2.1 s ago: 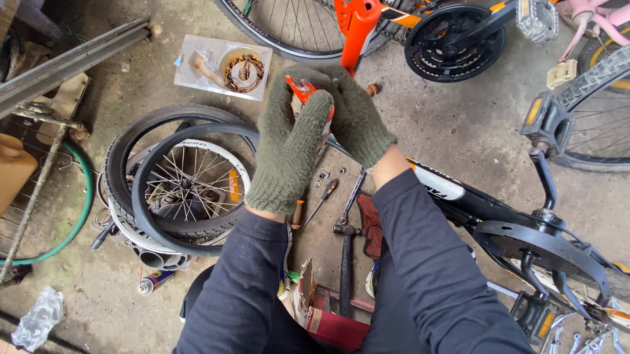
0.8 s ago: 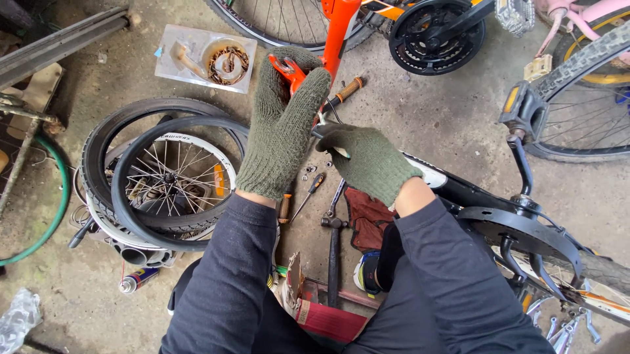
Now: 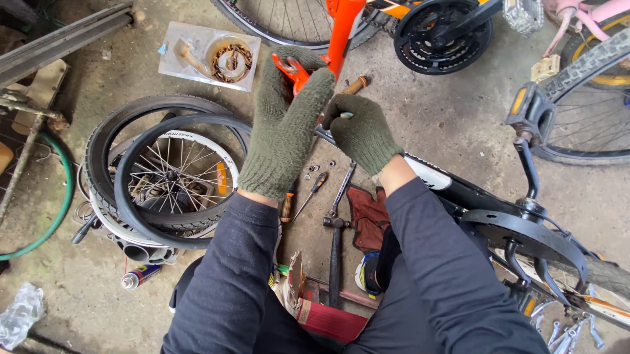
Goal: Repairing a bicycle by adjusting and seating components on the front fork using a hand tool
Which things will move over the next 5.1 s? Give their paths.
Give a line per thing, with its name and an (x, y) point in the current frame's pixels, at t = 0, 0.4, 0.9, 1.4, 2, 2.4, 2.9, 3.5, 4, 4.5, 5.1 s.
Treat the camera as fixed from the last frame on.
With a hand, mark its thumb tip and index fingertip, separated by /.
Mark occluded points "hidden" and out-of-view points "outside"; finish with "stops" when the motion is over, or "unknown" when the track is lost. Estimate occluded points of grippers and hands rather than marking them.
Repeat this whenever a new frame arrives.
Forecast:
small green and white brush tool: (345, 116) (365, 103) (366, 103) (346, 102) (342, 98) (343, 96) (350, 94) (350, 101) stops
left hand: (324, 79)/(323, 70) (327, 82)/(325, 69) (329, 86)/(327, 72) (329, 89)/(325, 72) stops
right hand: (344, 124)/(328, 125) (352, 116)/(341, 105) (349, 115)/(340, 99) (325, 103)/(322, 96) (327, 98)/(327, 93) (326, 97)/(324, 88) (334, 104)/(332, 98) (333, 104)/(329, 98) (342, 110)/(335, 99) (334, 101)/(334, 92) (335, 110)/(332, 101)

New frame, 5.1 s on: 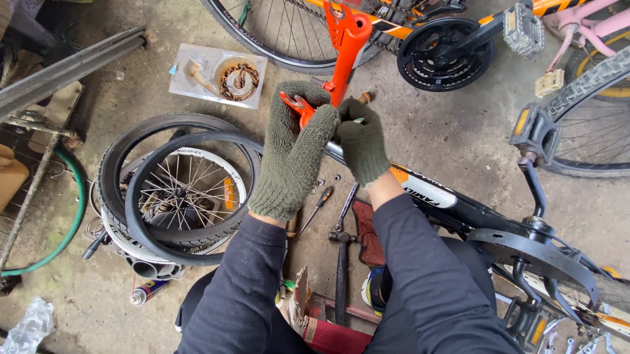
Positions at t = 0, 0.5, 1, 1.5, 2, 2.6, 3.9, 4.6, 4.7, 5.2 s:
small green and white brush tool: (357, 121) (348, 124) (363, 115) (360, 116) (358, 117) (345, 116) (350, 124) (340, 127) (338, 129) (351, 122)
left hand: (330, 118)/(324, 103) (330, 119)/(323, 102) (331, 121)/(324, 106) (331, 120)/(324, 104) (330, 120)/(323, 103) (331, 119)/(324, 103) (328, 118)/(318, 99) (328, 119)/(323, 101) (327, 119)/(321, 104) (324, 114)/(317, 92)
right hand: (340, 129)/(336, 121) (325, 116)/(327, 105) (337, 122)/(332, 108) (340, 126)/(331, 115) (339, 128)/(332, 115) (323, 112)/(326, 106) (332, 128)/(334, 114) (324, 123)/(329, 124) (325, 119)/(326, 126) (325, 119)/(329, 120)

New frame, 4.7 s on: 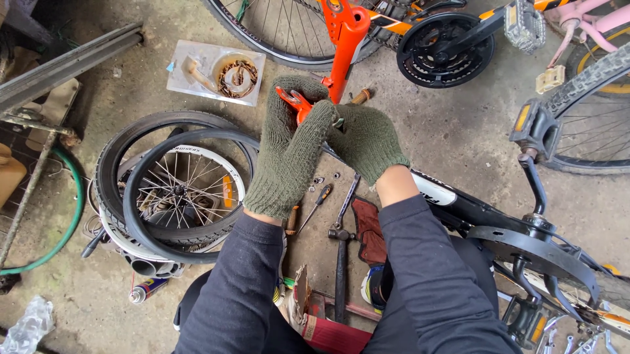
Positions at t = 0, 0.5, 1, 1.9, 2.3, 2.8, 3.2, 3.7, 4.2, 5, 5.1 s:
small green and white brush tool: (339, 123) (351, 116) (343, 126) (339, 128) (342, 130) (346, 146) (343, 140) (351, 123) (342, 119) (342, 119) (349, 118)
left hand: (327, 112)/(321, 96) (324, 107)/(317, 84) (327, 114)/(322, 97) (327, 108)/(322, 92) (327, 107)/(322, 88) (325, 111)/(322, 94) (332, 110)/(318, 87) (323, 106)/(307, 82) (326, 112)/(316, 91) (330, 115)/(322, 97) (329, 117)/(322, 98)
right hand: (325, 112)/(326, 120) (325, 113)/(329, 114) (323, 122)/(330, 125) (321, 125)/(320, 123) (321, 113)/(324, 132) (331, 144)/(333, 142) (353, 148)/(354, 148) (341, 121)/(347, 111) (329, 120)/(332, 115) (329, 122)/(333, 111) (336, 121)/(336, 110)

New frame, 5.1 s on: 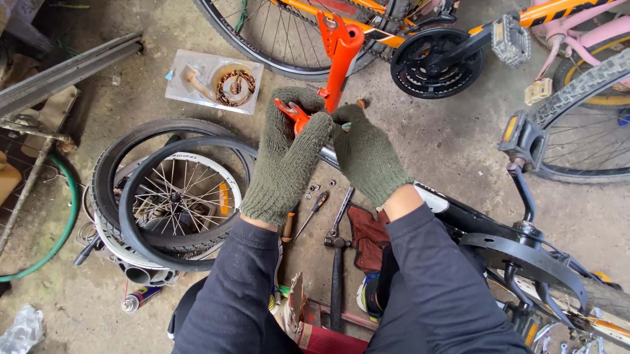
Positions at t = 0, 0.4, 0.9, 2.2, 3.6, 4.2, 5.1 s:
small green and white brush tool: (345, 126) (349, 124) (350, 123) (336, 127) (347, 124) (340, 117) (343, 108)
left hand: (325, 126)/(318, 108) (324, 126)/(318, 108) (325, 123)/(318, 105) (316, 115)/(302, 97) (323, 119)/(308, 94) (321, 112)/(310, 100) (325, 121)/(307, 93)
right hand: (332, 129)/(332, 119) (334, 123)/(338, 118) (340, 129)/(343, 117) (324, 119)/(328, 125) (338, 126)/(339, 110) (333, 114)/(329, 112) (335, 103)/(330, 107)

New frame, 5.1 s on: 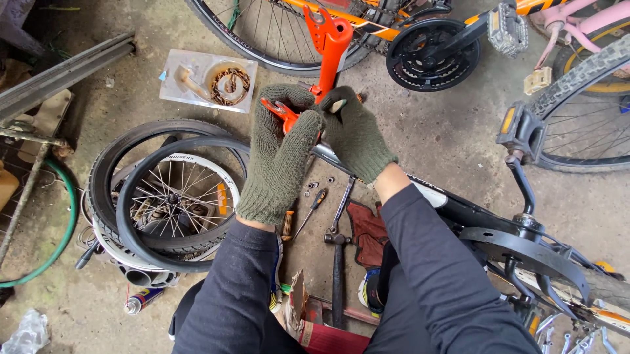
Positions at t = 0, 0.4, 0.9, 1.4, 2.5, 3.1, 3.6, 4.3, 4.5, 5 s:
orange bicycle front fork: (326, 84) (322, 83) (328, 78) (327, 81) (330, 69) (328, 85) (326, 86) (323, 91) stops
small green and white brush tool: (336, 106) (338, 101) (329, 102) hidden (308, 89) (343, 111) (350, 107) (336, 124) stops
left hand: (316, 119)/(297, 91) (316, 119)/(296, 90) (305, 107)/(293, 89) (317, 110)/(303, 94) (313, 121)/(308, 100) (320, 114)/(302, 89) (316, 106)/(302, 91) (309, 122)/(299, 98) (313, 116)/(294, 89) (313, 119)/(294, 93)
right hand: (327, 101)/(323, 105) (325, 99)/(325, 96) (317, 98)/(317, 95) (303, 114)/(300, 94) (297, 119)/(281, 87) (360, 93)/(356, 90) (355, 77)/(359, 92) (325, 115)/(331, 122) stops

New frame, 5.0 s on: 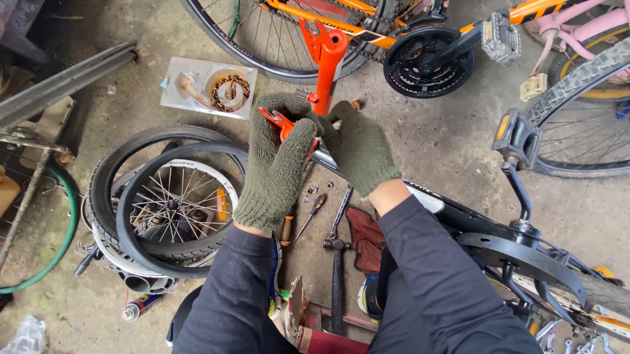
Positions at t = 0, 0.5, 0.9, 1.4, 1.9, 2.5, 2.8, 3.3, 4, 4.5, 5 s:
small green and white brush tool: (335, 126) (326, 140) (328, 132) (338, 126) (342, 127) (330, 136) (319, 139) (319, 136) (315, 140) (301, 124) (288, 108)
left hand: (313, 123)/(295, 97) (311, 123)/(298, 96) (309, 124)/(293, 97) (310, 126)/(307, 106) (310, 127)/(307, 107) (308, 118)/(295, 97) (304, 127)/(301, 106) (308, 126)/(305, 103) (305, 121)/(295, 96) (282, 124)/(306, 105) (303, 122)/(301, 100)
right hand: (321, 120)/(331, 124) (306, 138)/(318, 139) (317, 130)/(322, 135) (319, 128)/(320, 131) (329, 127)/(330, 129) (309, 134)/(313, 123) (308, 141)/(307, 129) (303, 133)/(307, 126) (306, 139)/(311, 143) (295, 124)/(298, 123) (301, 126)/(299, 110)

